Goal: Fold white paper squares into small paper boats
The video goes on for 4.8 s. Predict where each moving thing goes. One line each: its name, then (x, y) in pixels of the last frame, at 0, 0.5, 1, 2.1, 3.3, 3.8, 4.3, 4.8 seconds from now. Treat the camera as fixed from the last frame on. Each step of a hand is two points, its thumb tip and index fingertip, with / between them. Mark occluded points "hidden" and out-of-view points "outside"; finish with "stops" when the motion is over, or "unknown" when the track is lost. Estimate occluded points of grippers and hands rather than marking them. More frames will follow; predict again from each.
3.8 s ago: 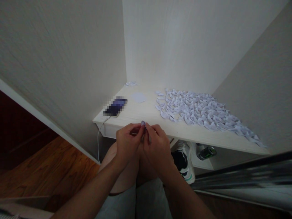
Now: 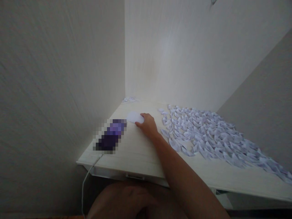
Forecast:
white paper square: (136, 118) (137, 118) (139, 118) (161, 116) (168, 119) (173, 126) (163, 124) (162, 122)
left hand: outside/(162, 203) outside/(169, 210) (160, 215)/(168, 193) (145, 131)/(142, 113) (146, 122)/(145, 119) (160, 137)/(160, 135) (152, 128)/(146, 126) (147, 124)/(139, 116)
right hand: (137, 122)/(141, 114) (138, 122)/(141, 116) (141, 122)/(140, 115) (158, 110)/(157, 110) (159, 118)/(159, 120) (156, 129)/(156, 126) (155, 123)/(154, 123) (155, 123)/(156, 122)

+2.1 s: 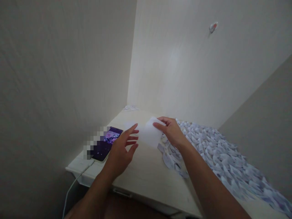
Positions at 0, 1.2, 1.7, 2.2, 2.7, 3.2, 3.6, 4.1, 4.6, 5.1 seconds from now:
white paper square: (152, 132) (147, 135) (152, 143) (142, 140) (143, 138) (144, 140) (146, 149) (145, 146) (145, 150) (146, 150)
left hand: (138, 143)/(137, 124) (139, 135)/(139, 131) (151, 152)/(152, 150) (144, 141)/(140, 138) (140, 137)/(134, 127) (142, 138)/(136, 129) (144, 141)/(143, 139) (142, 140)/(138, 136) (142, 141)/(139, 135) (146, 144)/(141, 134)
right hand: (153, 123)/(153, 123) (153, 132)/(153, 133) (149, 143)/(149, 140) (148, 137)/(148, 136) (148, 136)/(150, 135) (147, 137)/(147, 138) (143, 140)/(143, 141) (146, 137)/(146, 141) (144, 141)/(144, 146) (145, 141)/(146, 145)

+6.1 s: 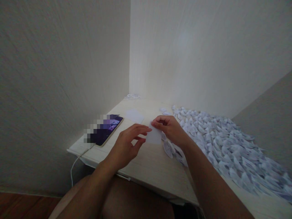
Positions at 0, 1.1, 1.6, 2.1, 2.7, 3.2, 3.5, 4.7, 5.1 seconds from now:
white paper square: (154, 134) (140, 121) (141, 123) (139, 124) (140, 127) (141, 129) (143, 128) stops
left hand: (144, 137)/(152, 130) (138, 128)/(136, 125) (137, 125)/(135, 117) (137, 125)/(134, 120) (138, 125)/(136, 122) (140, 128)/(137, 122) (143, 129)/(138, 121) (140, 127)/(140, 130) (143, 126)/(142, 130)
right hand: (150, 123)/(152, 127) (145, 122)/(145, 127) (144, 121)/(146, 125) (142, 123)/(143, 123) (141, 125)/(143, 127) (141, 125)/(144, 132) (143, 124)/(145, 130) stops

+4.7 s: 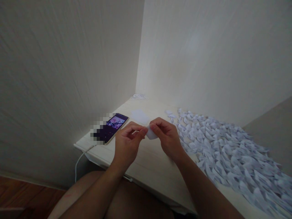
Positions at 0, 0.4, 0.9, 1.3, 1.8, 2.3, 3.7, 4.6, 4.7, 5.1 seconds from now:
white paper square: (151, 132) (150, 131) (152, 130) (157, 127) (154, 132) (149, 126) (147, 130) (143, 141) (143, 142) (141, 143)
left hand: (147, 128)/(147, 131) (149, 128)/(148, 132) (152, 131)/(152, 134) (154, 134)/(153, 135) (150, 135)/(156, 132) (145, 128)/(149, 127) (154, 136)/(148, 129) (142, 136)/(142, 135) (140, 137)/(141, 134) (137, 136)/(138, 135)
right hand: (150, 124)/(151, 130) (150, 124)/(151, 130) (153, 123)/(153, 129) (157, 120)/(158, 126) (152, 124)/(155, 129) (149, 134)/(149, 127) (150, 128)/(152, 126) (146, 138)/(145, 138) (146, 140)/(144, 138) (143, 141)/(142, 142)

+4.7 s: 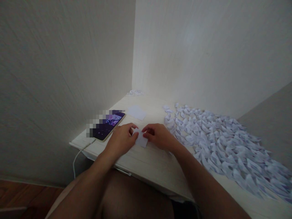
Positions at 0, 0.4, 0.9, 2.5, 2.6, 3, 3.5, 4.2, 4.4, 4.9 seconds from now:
left hand: (137, 133)/(138, 130) (135, 131)/(135, 130) (135, 136)/(141, 138) (128, 142)/(132, 137) (136, 142)/(138, 138) (136, 143)/(139, 140) (134, 138)/(137, 138) (135, 140)/(138, 141) (134, 142)/(139, 141) (133, 144)/(140, 140)

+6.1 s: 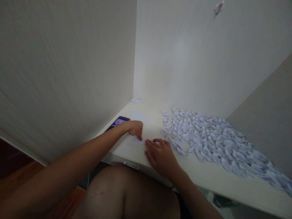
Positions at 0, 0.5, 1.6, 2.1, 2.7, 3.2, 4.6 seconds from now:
white paper square: (138, 141) (156, 127) (154, 131) (154, 130) (154, 131) (154, 132) (151, 133)
left hand: (140, 140)/(139, 135) (155, 129)/(150, 126) (155, 136)/(152, 127) (156, 137)/(154, 126) (157, 138)/(153, 125) (157, 138)/(153, 129) (155, 134)/(152, 136)
right hand: (148, 151)/(145, 142) (156, 128)/(156, 122) (156, 132)/(154, 128) (156, 132)/(154, 125) (156, 133)/(155, 127) (156, 133)/(155, 130) (153, 134)/(154, 130)

